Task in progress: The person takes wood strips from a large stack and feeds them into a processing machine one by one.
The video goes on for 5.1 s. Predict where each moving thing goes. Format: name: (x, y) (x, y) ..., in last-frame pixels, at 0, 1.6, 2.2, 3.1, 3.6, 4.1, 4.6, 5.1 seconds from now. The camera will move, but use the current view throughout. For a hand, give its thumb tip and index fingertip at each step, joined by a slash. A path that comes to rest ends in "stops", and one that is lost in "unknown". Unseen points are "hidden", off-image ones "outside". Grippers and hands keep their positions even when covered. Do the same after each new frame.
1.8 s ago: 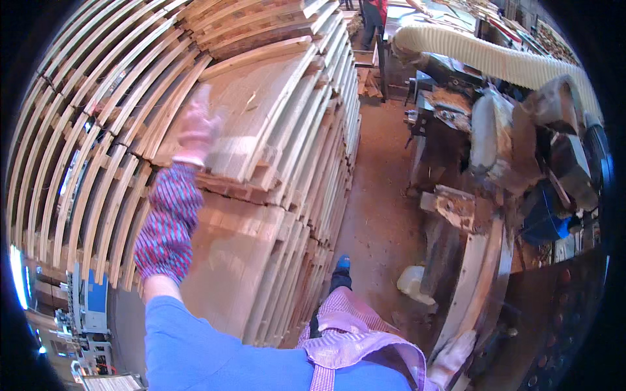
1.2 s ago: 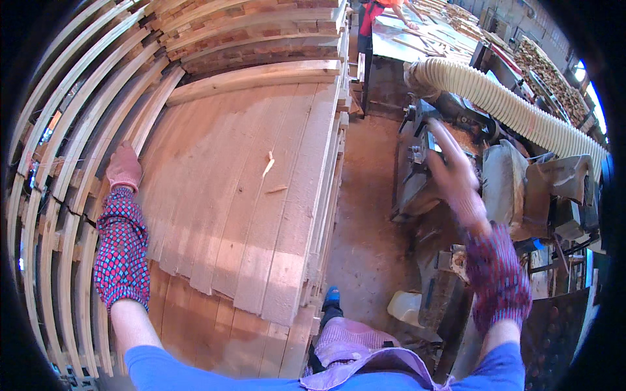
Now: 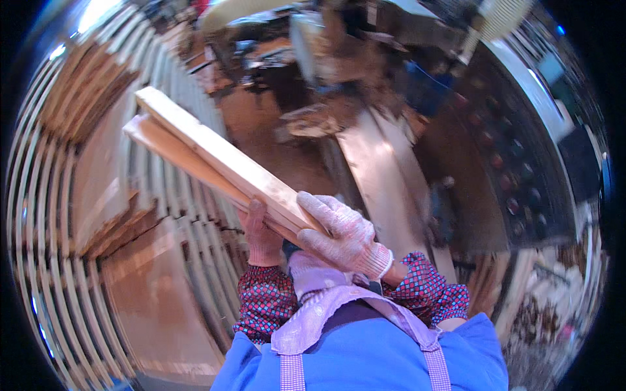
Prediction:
wood strip: (235, 171) (368, 137) (353, 107) hidden hidden hidden hidden hidden
wood strip: (221, 183) (305, 169) (354, 181) (353, 115) hidden hidden hidden hidden
wood strip: (217, 186) (299, 172) (314, 180) (309, 152) (367, 140) (361, 119) hidden hidden
wood strip: hidden hidden hidden (120, 144) (119, 136) (210, 140) (377, 182) (364, 127)
wood strip: hidden hidden hidden (113, 146) (112, 137) (205, 139) (302, 173) (298, 156)
left hand: (255, 204)/(256, 182) (323, 192)/(313, 183) (324, 194)/(320, 187) (332, 186)/(319, 170) (119, 172)/(99, 156) (228, 172)/(221, 154) (311, 189)/(311, 185) (313, 176)/(311, 166)
right hand: (308, 238)/(309, 196) (384, 202)/(385, 184) (365, 260)/(378, 234) (345, 239)/(348, 204) (382, 194)/(381, 176) (316, 171)/(312, 149) (382, 263)/(390, 240) (351, 170)/(354, 153)

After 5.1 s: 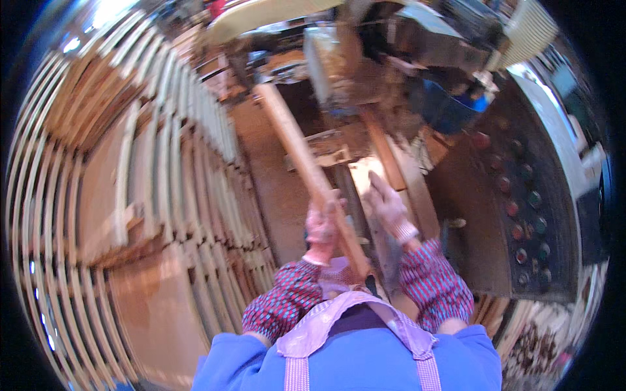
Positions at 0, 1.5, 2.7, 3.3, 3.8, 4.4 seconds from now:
wood strip: (315, 181) (392, 167) hidden hidden hidden hidden
wood strip: hidden (360, 206) (400, 226) (378, 141) hidden hidden
wood strip: hidden (347, 204) (332, 200) (306, 179) (400, 211) (378, 141)
left hand: (330, 202)/(328, 190) (359, 228)/(360, 219) (348, 220)/(343, 210) (323, 196)/(319, 188) (180, 167)/(147, 145) (151, 186)/(153, 176)
right hand: (369, 195)/(372, 175) (362, 288)/(376, 260) (397, 298)/(408, 281) (367, 186)/(367, 171) (406, 285)/(415, 269) (362, 165)/(364, 147)

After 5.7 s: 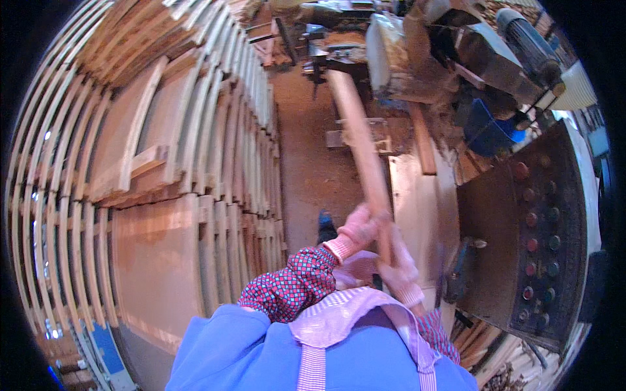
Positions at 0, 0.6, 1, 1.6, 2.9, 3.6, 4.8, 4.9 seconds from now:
wood strip: (367, 166) (427, 164) (431, 149) hidden hidden hidden hidden hidden
wood strip: (140, 119) (145, 101) (210, 113) (425, 201) hidden hidden hidden hidden
wood strip: (131, 119) (136, 102) (203, 116) (355, 180) (423, 143) hidden hidden hidden
wood strip: hidden hidden (133, 119) (133, 119) (138, 106) (399, 213) hidden hidden
wood strip: hidden hidden (123, 119) (123, 119) (130, 107) (369, 184) (423, 210) (426, 174)
left hand: (382, 219)/(378, 207) (138, 142)/(125, 127) (221, 141)/(229, 133) (343, 192)/(357, 196) (129, 149)/(120, 139) (366, 208)/(371, 209) (135, 144)/(117, 132) (128, 150)/(115, 131)
right hand: (379, 259)/(395, 227) (425, 225)/(432, 209) (361, 199)/(373, 168) (408, 278)/(419, 263) (427, 174)/(432, 161) (388, 296)/(405, 279) (413, 279)/(424, 265) (422, 240)/(429, 226)

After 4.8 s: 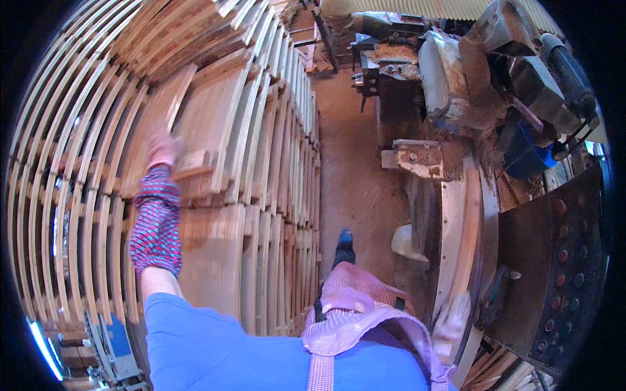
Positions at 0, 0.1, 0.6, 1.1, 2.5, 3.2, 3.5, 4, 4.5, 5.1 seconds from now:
wood strip: (469, 239) (476, 203) (479, 174) hidden hidden hidden hidden hidden hidden hidden
wood strip: (173, 112) (173, 112) (225, 125) (465, 273) hidden hidden hidden hidden hidden hidden
wood strip: (164, 112) (164, 112) (217, 124) (408, 208) (480, 185) hidden hidden hidden hidden hidden
wood strip: hidden hidden (173, 124) (173, 124) (171, 112) (445, 245) (474, 229) (479, 174) hidden hidden
wood strip: hidden hidden (165, 123) (165, 123) (162, 112) (418, 211) (420, 210) (401, 166) (471, 224) (473, 165)
wood strip: hidden hidden hidden hidden hidden (160, 128) (160, 128) (160, 128) (160, 128) (177, 128)
wood strip: hidden hidden hidden hidden hidden (152, 127) (152, 127) (152, 127) (152, 127) (170, 126)
left hand: (180, 139)/(161, 125) (172, 145)/(158, 123) (227, 147)/(239, 144) (397, 229)/(406, 235) (159, 153)/(150, 138) (409, 225)/(412, 230) (404, 232)/(406, 236) (404, 228)/(405, 217) (168, 142)/(153, 131) (176, 152)/(180, 149)
right hand: (449, 306)/(462, 293) (463, 268)/(471, 255) (407, 215)/(411, 195) (431, 337)/(450, 325) (476, 231)/(484, 215) (413, 314)/(441, 293) (448, 297)/(467, 284) (411, 270)/(429, 237) (454, 286)/(465, 273) (415, 198)/(425, 179)

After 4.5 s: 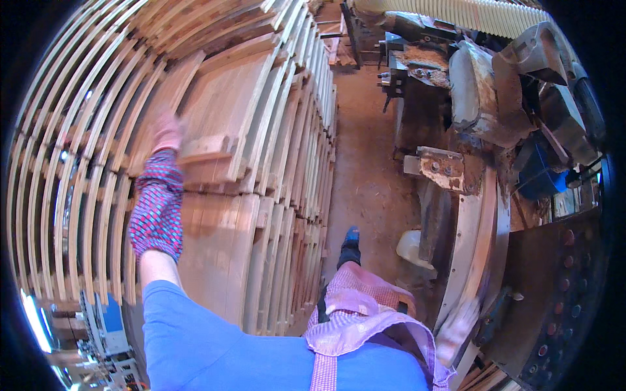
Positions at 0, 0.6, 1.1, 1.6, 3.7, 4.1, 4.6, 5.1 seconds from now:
wood strip: (483, 239) (494, 182) hidden hidden hidden hidden hidden hidden
wood strip: (176, 100) (196, 109) (453, 268) (482, 251) hidden hidden hidden hidden
wood strip: (167, 100) (189, 107) (428, 242) (405, 201) hidden hidden hidden hidden
wood strip: hidden hidden hidden hidden (457, 260) (500, 217) (495, 192) hidden
wood strip: hidden hidden hidden hidden (417, 215) (407, 212) (465, 256) (497, 203)
wood strip: hidden hidden hidden hidden (166, 113) (166, 113) (166, 113) (176, 96)
wood strip: hidden hidden hidden hidden (158, 112) (158, 112) (158, 112) (166, 97)
left hand: (184, 124)/(168, 111) (193, 135)/(197, 132) (420, 251)/(424, 254) (392, 235)/(394, 232) (414, 256)/(417, 254) (404, 254)/(409, 252) (384, 241)/(380, 199) (161, 137)/(150, 119)
right hand: (458, 298)/(470, 287) (435, 208)/(445, 190) (420, 332)/(441, 315) (448, 327)/(463, 314) (413, 328)/(438, 307) (481, 252)/(489, 241) (429, 325)/(454, 312) (488, 252)/(497, 238)

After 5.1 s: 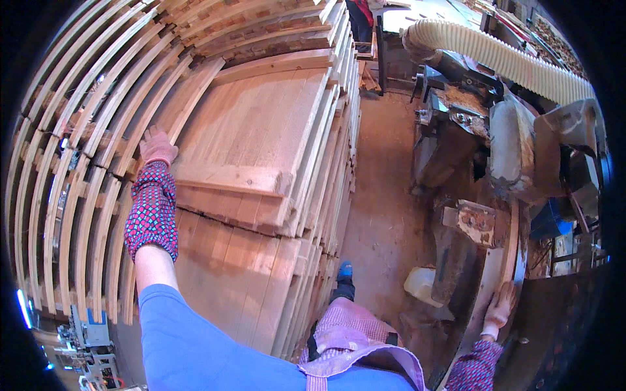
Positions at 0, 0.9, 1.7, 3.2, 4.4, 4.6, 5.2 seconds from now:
wood strip: (191, 103) (468, 278) (520, 259) hidden hidden hidden hidden
wood strip: (180, 103) (452, 272) (460, 258) hidden hidden hidden hidden
wood strip: hidden hidden hidden (319, 216) (523, 248) (523, 248) hidden
wood strip: hidden hidden hidden (307, 217) (461, 269) (477, 318) (514, 252)
left hand: (169, 149)/(158, 126) (435, 305)/(436, 293) (450, 303)/(450, 290) (317, 263)/(328, 238) (447, 315)/(449, 296) (409, 291)/(414, 250) (164, 145)/(156, 127)
right hand: (498, 295)/(507, 282) (420, 359)/(452, 328) (462, 317)/(475, 295) (389, 315)/(403, 273) (435, 351)/(459, 325) (443, 378)/(462, 366) (507, 284)/(515, 269)

